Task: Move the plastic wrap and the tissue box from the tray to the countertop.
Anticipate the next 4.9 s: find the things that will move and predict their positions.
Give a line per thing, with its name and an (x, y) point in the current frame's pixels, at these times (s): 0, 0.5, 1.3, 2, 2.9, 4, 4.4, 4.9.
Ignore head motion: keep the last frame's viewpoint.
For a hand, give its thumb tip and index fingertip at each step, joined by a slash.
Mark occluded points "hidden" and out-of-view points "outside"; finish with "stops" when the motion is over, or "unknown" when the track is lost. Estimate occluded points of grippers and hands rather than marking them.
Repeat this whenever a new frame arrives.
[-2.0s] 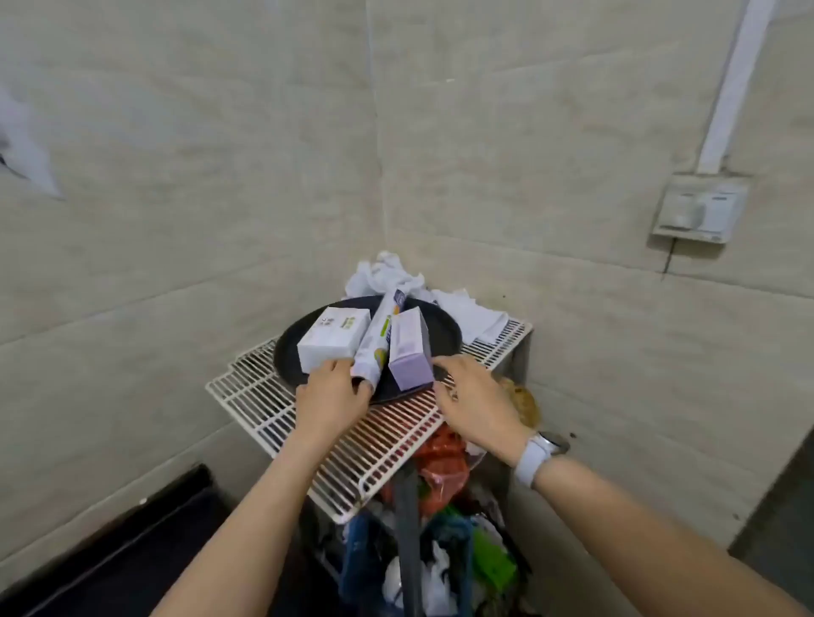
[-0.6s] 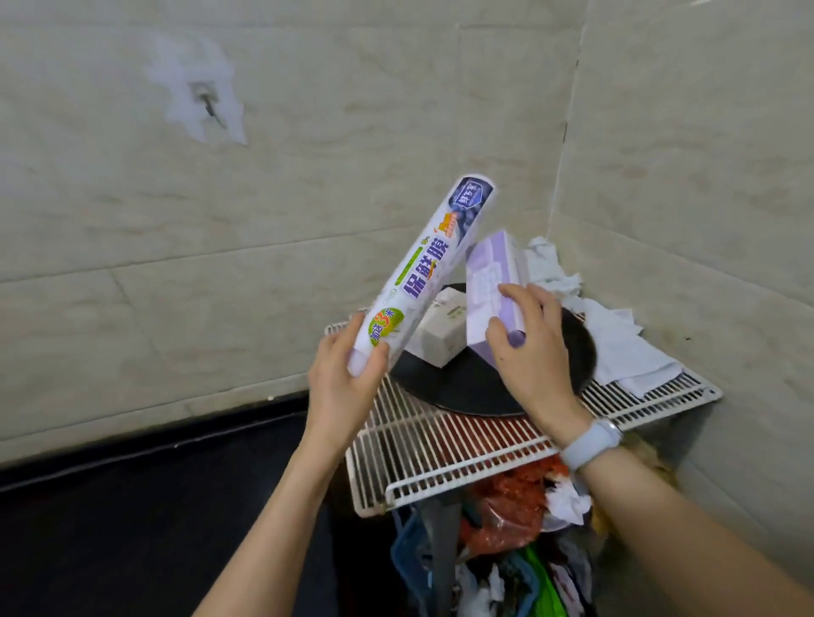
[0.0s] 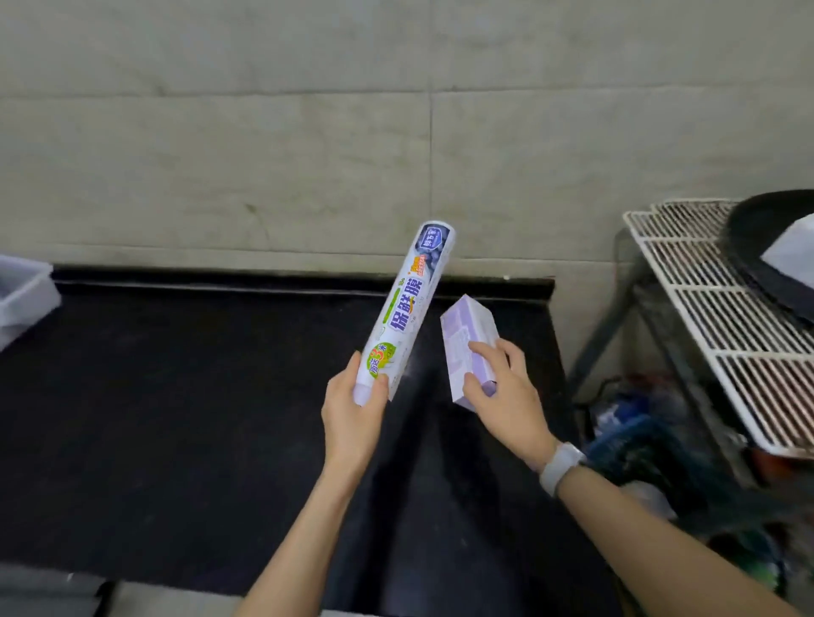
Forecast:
thick plastic wrap roll: (404, 312) (402, 354) (409, 351) (464, 306) (464, 306) (407, 355) (396, 354) (232, 431)
printed plastic wrap sleeve: (407, 307) (402, 352) (410, 347) (465, 305) (465, 305) (409, 350) (398, 349) (229, 416)
purple cardboard box: (471, 350) (441, 370) (435, 356) (479, 328) (479, 328) (435, 354) (438, 357) (301, 414)
full white tissue pack: (794, 251) (794, 251) (794, 251) outside outside (515, 406) stops
left hand: (379, 374)/(353, 349) (394, 411)/(374, 380) (417, 378)/(408, 356) (753, 260)/(735, 227) (736, 248)/(725, 224) (410, 387)/(403, 352) (401, 394)/(383, 343) (260, 449)/(219, 422)
right hand: (468, 375)/(468, 344) (431, 409)/(432, 373) (459, 357)/(456, 338) outside outside (434, 343)/(452, 324) (421, 351)/(440, 319) (297, 404)/(307, 371)

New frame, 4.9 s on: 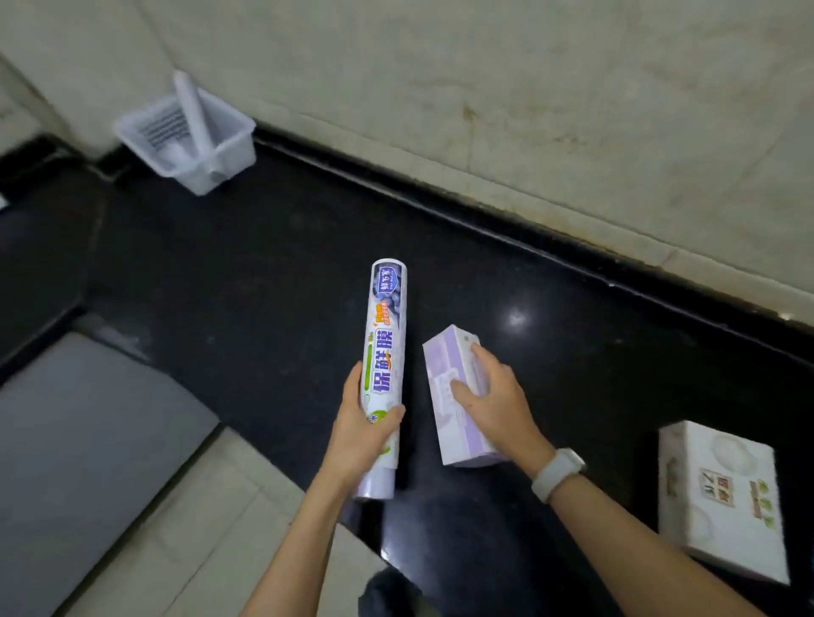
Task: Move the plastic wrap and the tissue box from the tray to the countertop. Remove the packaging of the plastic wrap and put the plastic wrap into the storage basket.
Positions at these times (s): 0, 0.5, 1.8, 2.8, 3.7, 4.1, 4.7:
thick plastic wrap roll: (383, 375) (8, 432) (12, 184) (74, 194) (90, 219) (92, 210) (85, 201)
printed plastic wrap sleeve: (384, 359) (41, 408) (54, 194) (129, 213) (116, 219) (109, 214) (56, 223)
purple cardboard box: (460, 396) (141, 415) (105, 192) (115, 194) stops
left hand: (405, 409)/(372, 359) (51, 456)/(19, 415) (32, 213)/(17, 187) (95, 210)/(110, 192) (69, 220)/(82, 203) (63, 208)/(55, 184) (52, 197)/(57, 189)
right hand: (457, 380)/(476, 342) (131, 402)/(162, 358) (81, 179)/(97, 160) (143, 157)/(143, 176) (159, 195)/(175, 192) (160, 180)/(177, 176) (149, 162)/(175, 166)

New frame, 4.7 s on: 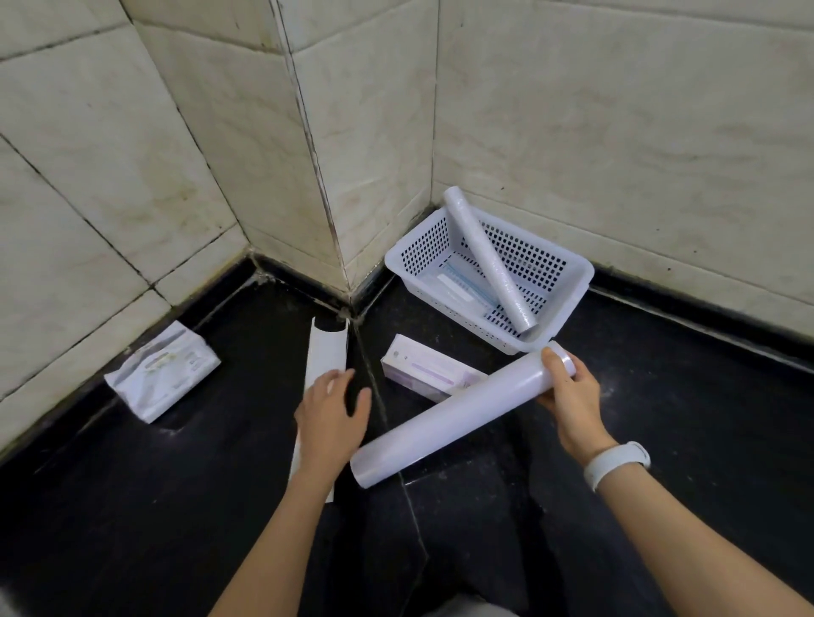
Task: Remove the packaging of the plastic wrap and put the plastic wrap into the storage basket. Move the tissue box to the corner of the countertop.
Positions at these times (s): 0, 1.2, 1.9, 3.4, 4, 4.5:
thick plastic wrap roll: (463, 415) (484, 222) (462, 243) (477, 250) stops
left hand: (368, 390)/(356, 370) (445, 286)/(434, 271) (444, 296)/(433, 278) (666, 571)/(661, 538) outside outside
right hand: (545, 349)/(549, 343) (472, 211)/(484, 184) (448, 243)/(454, 209) outside outside outside

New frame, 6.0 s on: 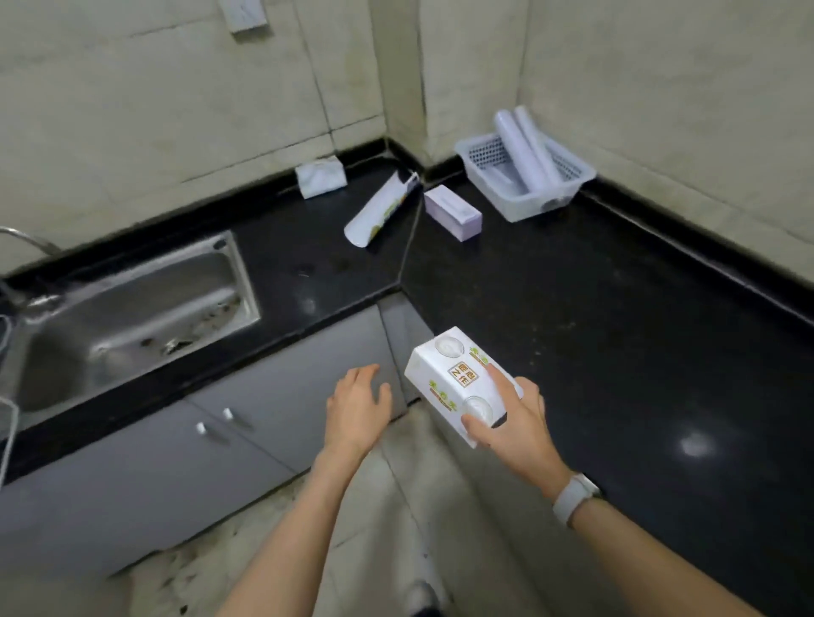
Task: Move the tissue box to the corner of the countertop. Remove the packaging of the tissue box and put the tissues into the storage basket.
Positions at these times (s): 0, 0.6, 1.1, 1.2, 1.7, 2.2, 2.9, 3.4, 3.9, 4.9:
purple cardboard box: (453, 212) (453, 212) (453, 212) (453, 212) (453, 212) (450, 206) (456, 209) (490, 215) (492, 199) (487, 190)
full white tissue pack: (460, 383) (367, 209) (370, 145) (369, 155) stops
left hand: (378, 380)/(369, 362) (307, 232)/(302, 224) (341, 199)/(337, 191) (351, 205)/(346, 194) (360, 210)/(350, 195) (358, 193)/(356, 190) (440, 192)/(449, 184) (476, 202)/(490, 193) (478, 189)/(482, 182) (478, 184)/(481, 175)
right hand: (460, 412)/(484, 358) (365, 224)/(383, 191) (368, 154)/(380, 131) (370, 162)/(377, 140) (388, 159)/(377, 142) (420, 196)/(442, 178) (457, 224)/(469, 202) (495, 233)/(511, 208) (495, 221)/(510, 197) (499, 201)/(506, 194)

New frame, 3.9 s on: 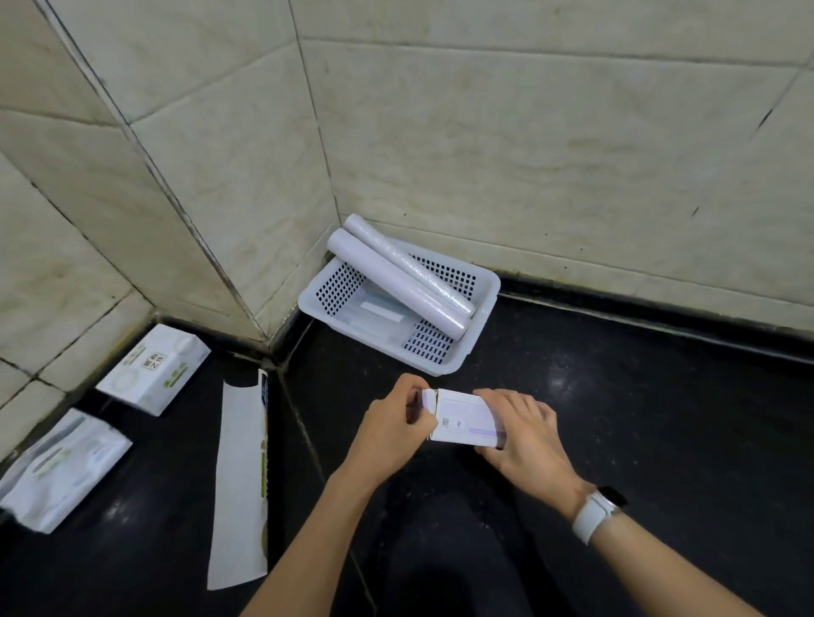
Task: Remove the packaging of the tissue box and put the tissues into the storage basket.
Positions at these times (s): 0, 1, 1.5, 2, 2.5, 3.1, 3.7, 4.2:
purple cardboard box: (463, 417) (454, 416) (449, 414) (457, 415) (464, 418) (465, 420) (371, 453) (374, 435)
clear packet with blue stripe: hidden hidden (452, 403) (463, 404) (469, 403) (475, 399) (474, 338) (437, 357)
left hand: (431, 410)/(433, 400) (412, 390)/(412, 377) (414, 390)/(406, 360) (460, 439)/(435, 369) (472, 439)/(454, 381) (474, 437)/(459, 388) (405, 419)/(382, 369) (424, 383)/(420, 352)
right hand: (476, 437)/(473, 391) (477, 417)/(473, 396) (464, 432)/(458, 424) (462, 427)/(458, 366) (460, 418)/(470, 390) (487, 376)/(481, 380) (522, 334)/(509, 337) (472, 344)/(457, 346)

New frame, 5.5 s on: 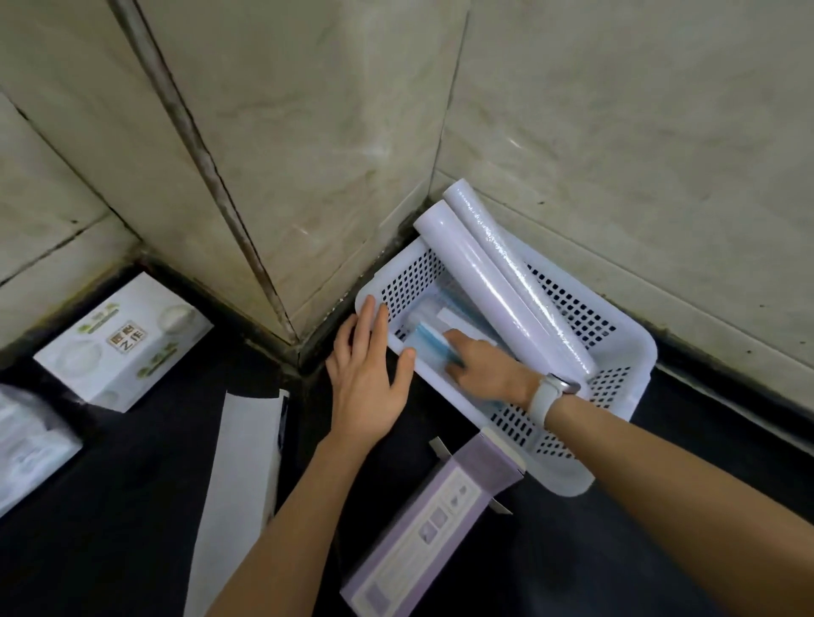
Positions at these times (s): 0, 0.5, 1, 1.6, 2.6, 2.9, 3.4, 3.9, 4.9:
clear packet with blue stripe: (448, 357) (436, 348) (435, 347) (428, 354) (435, 349) (441, 322) (440, 336) (436, 343) (448, 355)
flat clear packet with white label: (460, 323) (460, 323) (446, 304) (454, 305) (446, 334) (447, 312) (445, 325) (442, 324) (462, 337)
right hand: (447, 362)/(440, 340) (432, 348)/(437, 327) (461, 337)/(448, 305) (456, 325)/(463, 297) (433, 343)/(429, 309) (441, 319)/(437, 286) (439, 327)/(431, 292) (434, 327)/(436, 301) (521, 301)/(541, 309)

